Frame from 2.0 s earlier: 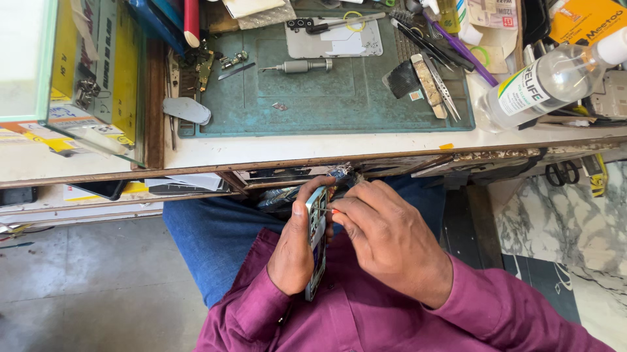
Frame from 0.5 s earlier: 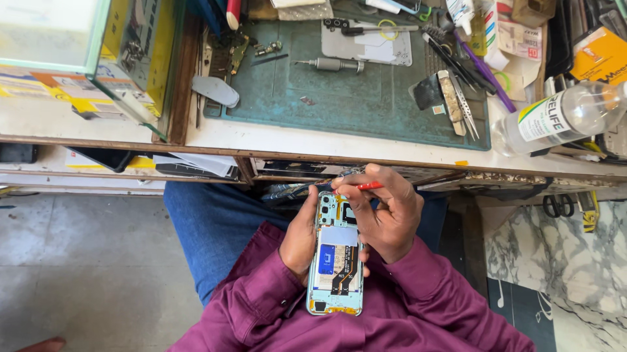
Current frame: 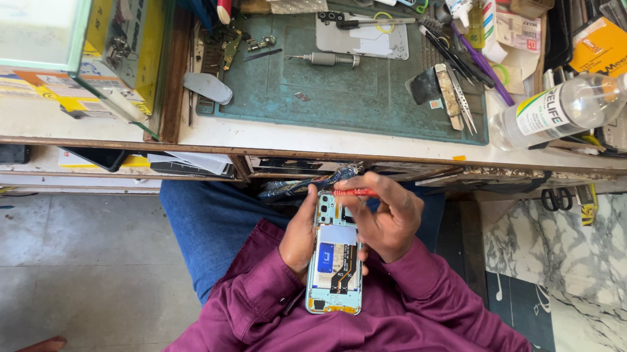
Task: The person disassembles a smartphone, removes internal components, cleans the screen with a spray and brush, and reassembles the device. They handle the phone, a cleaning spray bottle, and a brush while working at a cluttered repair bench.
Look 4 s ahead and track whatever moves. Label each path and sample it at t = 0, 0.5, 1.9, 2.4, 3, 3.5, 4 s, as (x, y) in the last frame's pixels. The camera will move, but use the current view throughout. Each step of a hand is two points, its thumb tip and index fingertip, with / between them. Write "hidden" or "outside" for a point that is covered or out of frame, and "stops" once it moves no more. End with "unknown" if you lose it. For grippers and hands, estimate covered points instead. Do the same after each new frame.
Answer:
light blue smartphone: (336, 253) (337, 252) (336, 248) (334, 253) (327, 251) (321, 247) (328, 243)
red screwdriver: (355, 193) (361, 183) (370, 178) (404, 114) (255, 50) (239, 61) (239, 61)
left hand: (306, 186)/(360, 213) (314, 183)/(366, 224) (309, 180)/(366, 211) (306, 179)/(369, 190) (293, 178)/(356, 186) (282, 176)/(346, 179) (291, 174)/(352, 176)
right hand: (341, 200)/(368, 170) (352, 191)/(375, 158) (359, 188)/(398, 137) (396, 132)/(401, 111) (265, 55)/(259, 49) (392, 66)/(398, 32) (454, 110)/(465, 90)

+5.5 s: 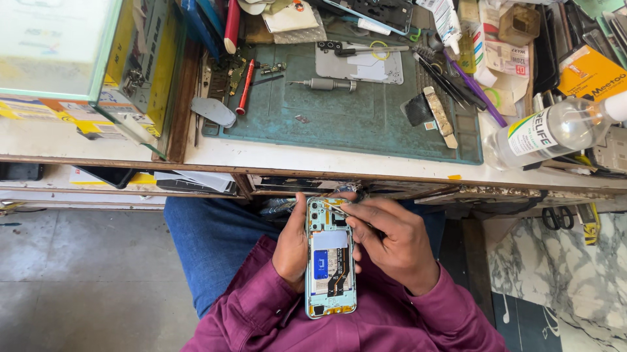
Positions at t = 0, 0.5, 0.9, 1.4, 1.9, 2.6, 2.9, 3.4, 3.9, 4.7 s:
light blue smartphone: (330, 257) (330, 258) (332, 260) (332, 259) (323, 254) (307, 231) (309, 235) (302, 238) (322, 227) (342, 183)
silver tweezers: (338, 207) (335, 210) (336, 210) (339, 203) (407, 85) (435, 71) (456, 86) stops
grey metal screwdriver: (325, 84) (325, 84) (325, 84) (325, 84) (325, 84) (325, 84) (323, 78) (455, 46) (482, 71) (482, 71)
left hand: (294, 192)/(353, 193) (297, 192)/(356, 196) (300, 193)/(357, 197) (299, 192)/(357, 196) (283, 190)/(344, 187) (247, 177)/(315, 158) (247, 182)/(314, 159) (242, 187)/(308, 166) (264, 173)/(328, 152) (280, 159)/(296, 131)
right hand: (354, 221)/(346, 204) (346, 225)/(344, 204) (346, 222)/(344, 205) (351, 215)/(350, 202) (405, 87)/(411, 84) (442, 82)/(449, 63) (329, 89)/(330, 73) (446, 57)/(460, 51) (386, 182)/(395, 174) (372, 215)/(373, 195)

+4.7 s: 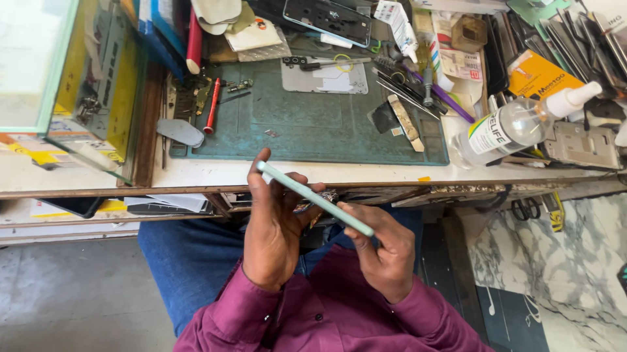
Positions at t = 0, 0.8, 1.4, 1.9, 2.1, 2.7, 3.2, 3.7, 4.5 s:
light blue smartphone: (315, 198) (302, 208) (325, 221) (332, 225) (328, 226) (331, 216) (331, 208) (332, 207) (325, 193)
left hand: (250, 181)/(266, 150) (278, 186)/(276, 149) (307, 216)/(298, 188) (307, 214)/(297, 175) (306, 219)/(293, 165) (311, 211)/(286, 171) (307, 210)/(287, 173) (307, 212)/(284, 169) (298, 206)/(275, 167)
right hand: (347, 227)/(346, 208) (354, 239)/(359, 194) (348, 241)/(354, 223) (353, 247)/(364, 229) (354, 252)/(358, 238) (347, 246)/(362, 226) (355, 231)/(355, 205) (389, 210)/(360, 202) (354, 249)/(368, 183)

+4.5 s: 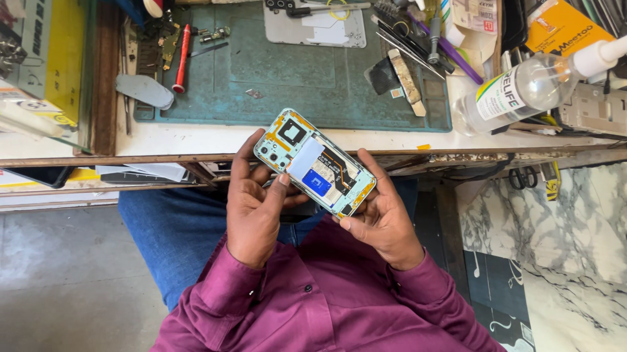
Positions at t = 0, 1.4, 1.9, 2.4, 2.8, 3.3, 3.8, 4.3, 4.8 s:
light blue smartphone: (315, 163) (316, 167) (311, 177) (289, 189) (294, 193) (293, 196) (293, 195) (290, 199) (286, 202)
black pry card: (382, 76) (382, 76) (382, 76) (382, 76) (381, 76) (361, 72) (359, 78) (358, 76) (361, 81)
worn beige flat strip: (406, 82) (406, 82) (406, 82) (406, 82) (406, 82) (422, 70) (404, 64) hidden hidden
left hand: (284, 177)/(259, 133) (274, 174)/(266, 136) (316, 207)/(260, 124) (278, 191)/(253, 131) (285, 189)/(277, 142) (284, 192)/(264, 139) stops
right hand: (344, 224)/(362, 154) (338, 221)/(356, 160) (349, 231)/(332, 172) (399, 95)/(399, 83) (394, 82)/(386, 68) (349, 114)/(338, 85) (397, 78)/(398, 70) (362, 76)/(384, 62) (357, 95)/(357, 63)

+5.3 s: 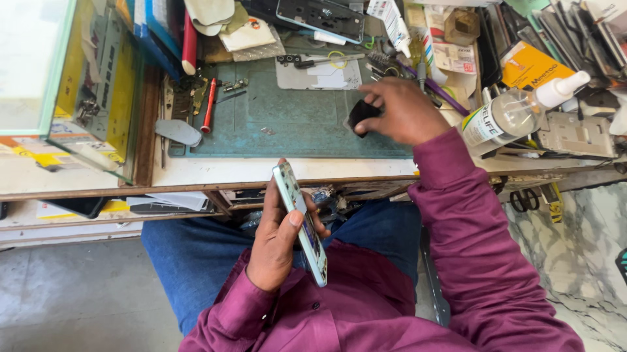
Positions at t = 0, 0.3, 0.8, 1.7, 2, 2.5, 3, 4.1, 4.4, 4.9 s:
light blue smartphone: (300, 223) (298, 220) (300, 165) (296, 105) (330, 94) (345, 128) (348, 139) (341, 141) stops
black pry card: (363, 116) (369, 117) (375, 148) (367, 144) (390, 133) (379, 146) (410, 127) (399, 139) (397, 144) (390, 151)
left hand: (299, 213)/(280, 165) (296, 212)/(275, 163) (317, 152)/(277, 105) (302, 103)/(277, 73) (326, 106)/(303, 64) (332, 140)/(326, 117) (341, 147)/(326, 137) (337, 147)/(319, 137) stops
right hand: (359, 130)/(360, 89) (367, 122)/(368, 88) (371, 162)/(373, 133) (348, 146)/(354, 137) (369, 132)/(380, 121) (363, 146)/(369, 137) (398, 135)/(400, 117) (379, 145)/(384, 131) (380, 146)/(380, 134) (379, 151)/(374, 139)

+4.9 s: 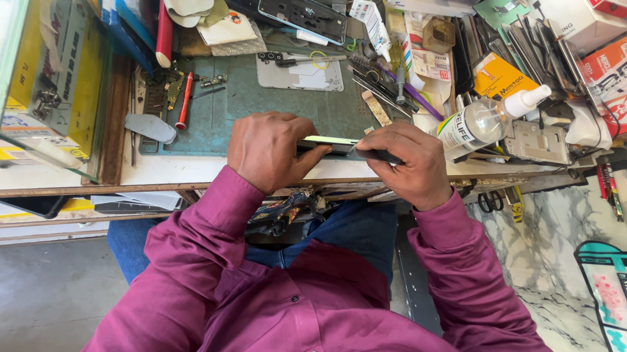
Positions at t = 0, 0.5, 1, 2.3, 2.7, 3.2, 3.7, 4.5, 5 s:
black pry card: (378, 154) (381, 140) (385, 143) (392, 147) (386, 147) (380, 148) (378, 147) (381, 147) (350, 108)
right hand: (367, 154)/(363, 142) (364, 145)/(365, 133) (365, 147)/(367, 136) (372, 148)/(369, 134) (369, 147)/(366, 137) (362, 149)/(362, 140) (361, 149)/(361, 140) (364, 149)/(364, 140) (342, 117)/(348, 98)

